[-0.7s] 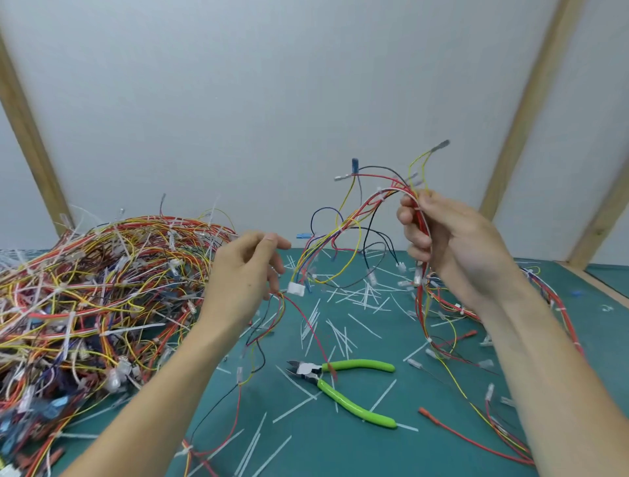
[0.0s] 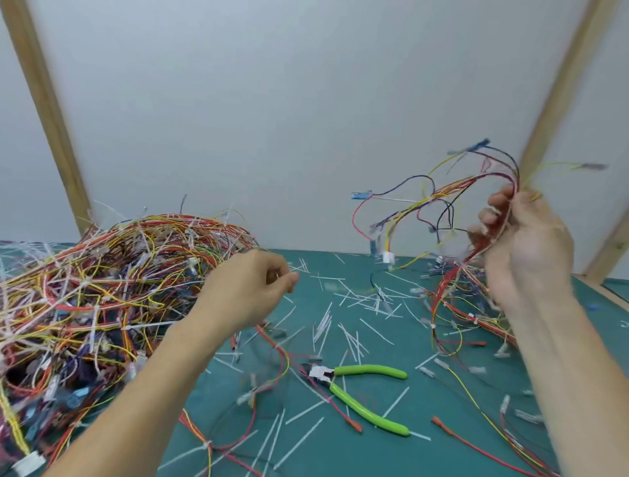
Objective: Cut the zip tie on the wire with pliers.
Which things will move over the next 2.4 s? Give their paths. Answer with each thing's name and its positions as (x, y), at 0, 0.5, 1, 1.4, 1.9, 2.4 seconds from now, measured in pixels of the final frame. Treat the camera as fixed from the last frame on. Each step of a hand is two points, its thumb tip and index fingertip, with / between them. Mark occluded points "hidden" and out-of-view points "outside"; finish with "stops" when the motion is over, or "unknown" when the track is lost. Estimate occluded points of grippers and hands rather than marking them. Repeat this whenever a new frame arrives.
multicolored wire harness with blue connectors: (496, 216) (372, 236) (311, 270) (233, 224) (329, 280) (364, 297)
left hand: (296, 272)/(282, 290) (291, 217)/(337, 256) (308, 227)/(326, 240) (214, 190)/(229, 188) (331, 257)/(341, 270) (361, 292)/(358, 273)
right hand: (512, 192)/(503, 188) (376, 236)/(371, 242) (314, 314)/(316, 321) (346, 352)/(356, 362) (339, 264)/(337, 293) (355, 279)/(347, 282)

